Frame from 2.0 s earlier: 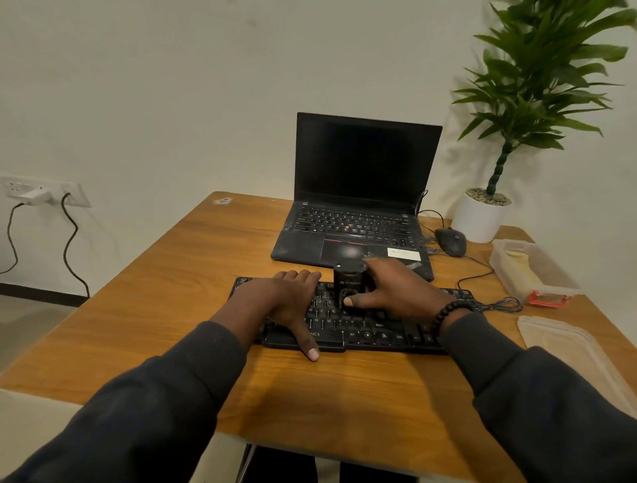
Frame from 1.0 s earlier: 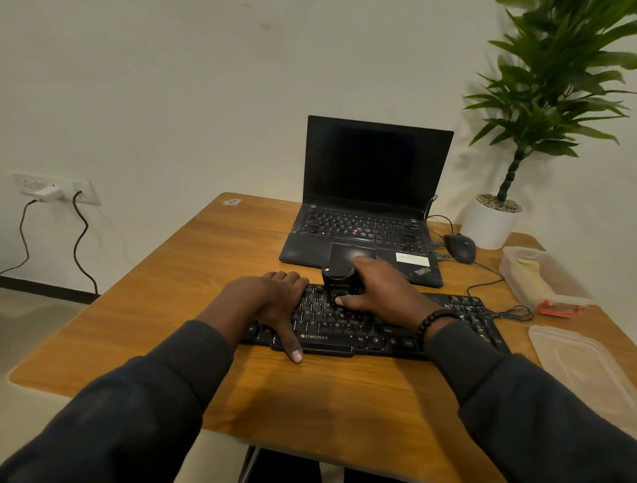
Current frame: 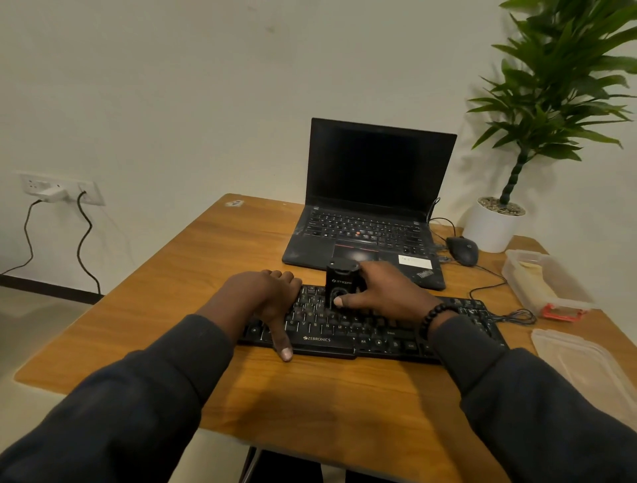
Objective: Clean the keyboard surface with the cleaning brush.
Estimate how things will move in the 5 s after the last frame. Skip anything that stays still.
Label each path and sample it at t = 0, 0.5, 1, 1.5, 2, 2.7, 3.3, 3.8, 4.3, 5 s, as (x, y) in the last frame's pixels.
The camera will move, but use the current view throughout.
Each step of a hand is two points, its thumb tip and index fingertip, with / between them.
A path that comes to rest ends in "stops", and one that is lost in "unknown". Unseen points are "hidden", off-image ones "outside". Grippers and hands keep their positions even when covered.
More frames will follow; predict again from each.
black cleaning brush: (343, 288) (337, 282) (340, 287) (326, 288) (325, 285) (326, 282) (323, 281) (308, 286) (311, 289) (303, 284)
left hand: (287, 354)/(301, 281) (287, 354)/(300, 280) (287, 354)/(301, 279) (287, 354)/(300, 280) (287, 354)/(300, 280) (287, 353)/(301, 278) (268, 347)/(283, 266) (261, 347)/(274, 276) stops
right hand: (333, 300)/(340, 279) (327, 295)/(337, 273) (331, 298)/(338, 280) (317, 297)/(325, 276) (315, 295)/(320, 273) (314, 294)/(322, 275) (312, 292)/(317, 268) (301, 297)/(307, 277) (302, 303)/(306, 282) (293, 296)/(299, 275)

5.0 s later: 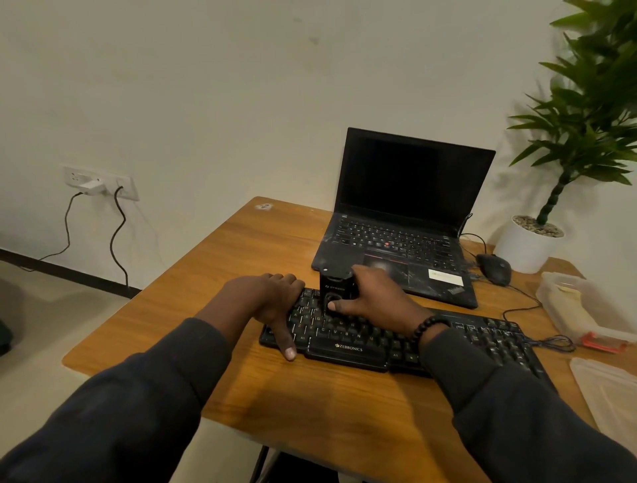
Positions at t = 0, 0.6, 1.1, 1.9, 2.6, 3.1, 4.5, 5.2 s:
black cleaning brush: (337, 293) (341, 291) (331, 295) (320, 286) (318, 292) (307, 288) (298, 281) (288, 284)
left hand: (292, 355)/(304, 284) (294, 351)/(306, 271) (285, 359)/(289, 278) stops
right hand: (327, 304)/(334, 283) (331, 304)/(340, 286) (322, 307)/(330, 294) (309, 293)/(317, 273) (309, 308)/(313, 288) (299, 301)/(304, 280) (288, 292)/(297, 275) (283, 298)/(285, 277)

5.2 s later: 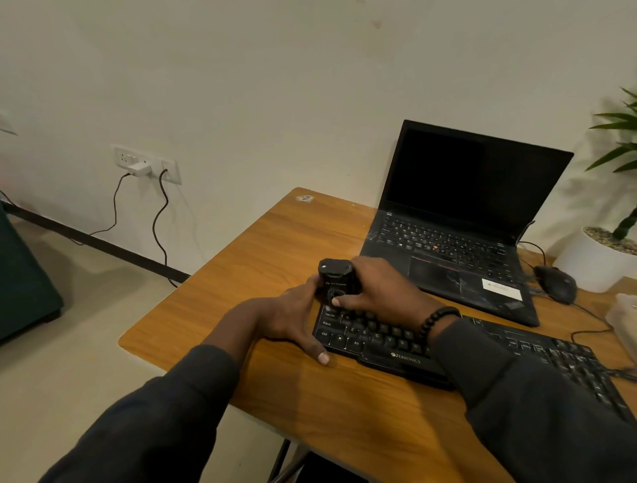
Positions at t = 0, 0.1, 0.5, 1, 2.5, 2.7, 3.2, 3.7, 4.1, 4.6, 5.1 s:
black cleaning brush: (338, 285) (340, 282) (346, 278) (341, 282) (340, 279) (356, 273) (359, 264) (366, 269) (382, 277) (389, 276) (392, 273)
left hand: (331, 357)/(338, 278) (330, 357)/(339, 276) (331, 360)/(335, 269) (329, 358)/(335, 270) (329, 356)/(329, 267) (329, 356)/(328, 266) (330, 355)/(328, 266) (330, 356)/(328, 267) (329, 356)/(328, 267) (330, 352)/(332, 266) (351, 350)/(371, 255)
right hand: (333, 299)/(335, 277) (331, 296)/(335, 273) (337, 287)/(341, 264) (331, 293)/(338, 274) (331, 290)/(335, 267) (350, 284)/(354, 263) (347, 275)/(355, 255) (355, 284)/(362, 263) (372, 289)/(379, 267) (379, 289)/(384, 268) (380, 286)/(388, 266)

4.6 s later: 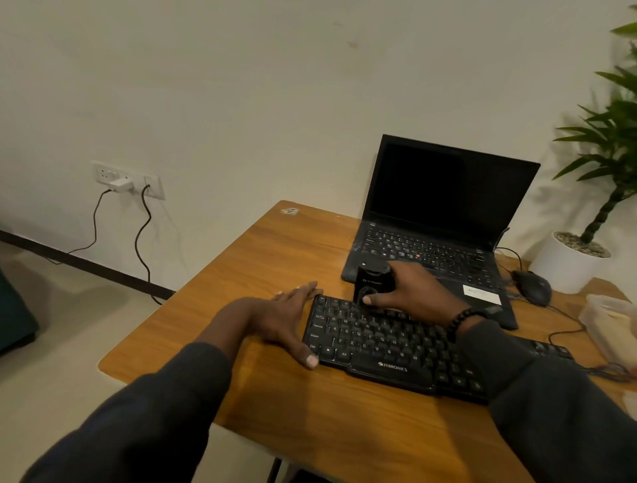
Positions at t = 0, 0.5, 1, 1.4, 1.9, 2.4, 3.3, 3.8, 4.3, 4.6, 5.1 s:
black cleaning brush: (372, 286) (376, 283) (377, 290) (384, 293) (382, 294) (424, 273) (396, 296) (400, 294) (396, 284) (410, 302) (425, 298)
left hand: (317, 364)/(318, 278) (338, 362)/(355, 266) (337, 362)/(345, 272) (338, 362)/(348, 273) (339, 359)/(349, 272) (370, 367)/(378, 276) (369, 372)/(372, 276) (368, 371)/(372, 274) (371, 371)/(376, 279) (377, 379)/(387, 294) (374, 380)/(381, 301)
right hand: (363, 299)/(368, 278) (365, 296)/(372, 276) (366, 302)/(369, 282) (374, 307)/(383, 287) (371, 301)/(375, 287) (411, 280)/(410, 275) (389, 309)/(395, 288) (394, 308)/(398, 284) (388, 296)/(395, 277) (402, 315)/(406, 291) (418, 308)/(422, 285)

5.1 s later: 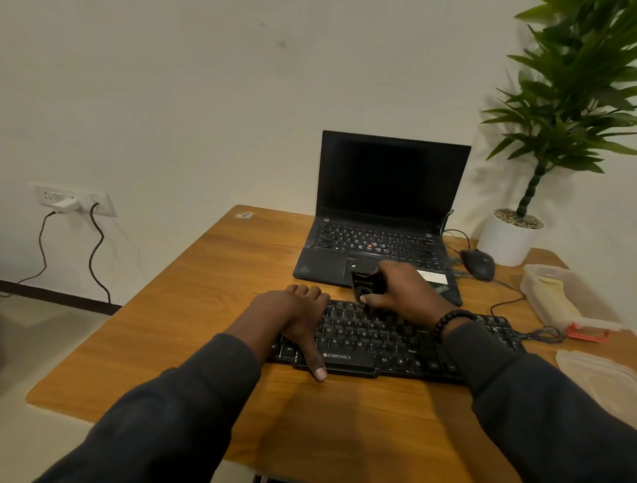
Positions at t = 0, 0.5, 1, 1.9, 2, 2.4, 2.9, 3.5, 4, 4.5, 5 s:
black cleaning brush: (368, 286) (379, 287) (353, 304) (380, 294) (385, 290) (396, 285) (417, 283) (396, 296) (409, 296) (417, 301) (433, 303)
left hand: (321, 372)/(331, 294) (320, 372)/(331, 294) (320, 373)/(330, 294) (359, 372)/(356, 302) (358, 372)/(356, 301) (359, 373)/(357, 302) (369, 378)/(367, 303) (368, 376)/(367, 303) (368, 376)/(367, 302) (391, 377)/(384, 302) (390, 376)/(386, 300)
right hand: (361, 297)/(366, 274) (373, 296)/(377, 273) (346, 317)/(352, 294) (373, 308)/(378, 285) (380, 303)/(383, 279) (391, 298)/(394, 274) (409, 295)/(416, 273) (390, 307)/(395, 279) (401, 310)/(406, 283) (409, 316)/(413, 293) (425, 318)/(431, 301)

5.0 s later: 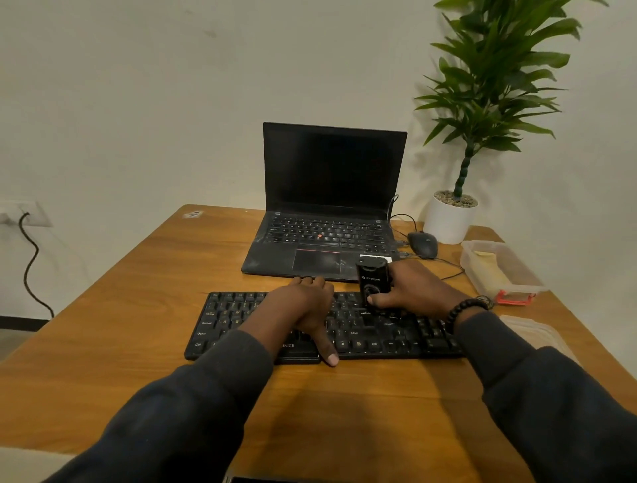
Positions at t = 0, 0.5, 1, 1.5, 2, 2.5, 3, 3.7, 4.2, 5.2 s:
black cleaning brush: (374, 285) (376, 286) (379, 275) (408, 259) (425, 269) (405, 296) (402, 294) (424, 310) (414, 305) (392, 285)
left hand: (333, 359)/(332, 286) (334, 357)/(332, 287) (332, 359)/(330, 287) (365, 354)/(353, 283) (376, 354)/(363, 285) (380, 362)/(365, 294) stops
right hand: (366, 300)/(373, 283) (367, 301)/(376, 287) (371, 287)/(379, 269) (398, 258)/(393, 263) (411, 277)/(417, 263) (395, 306)/(400, 292) (392, 311)/(392, 280) (420, 326)/(410, 302) (412, 319)/(400, 295) (383, 300)/(385, 274)

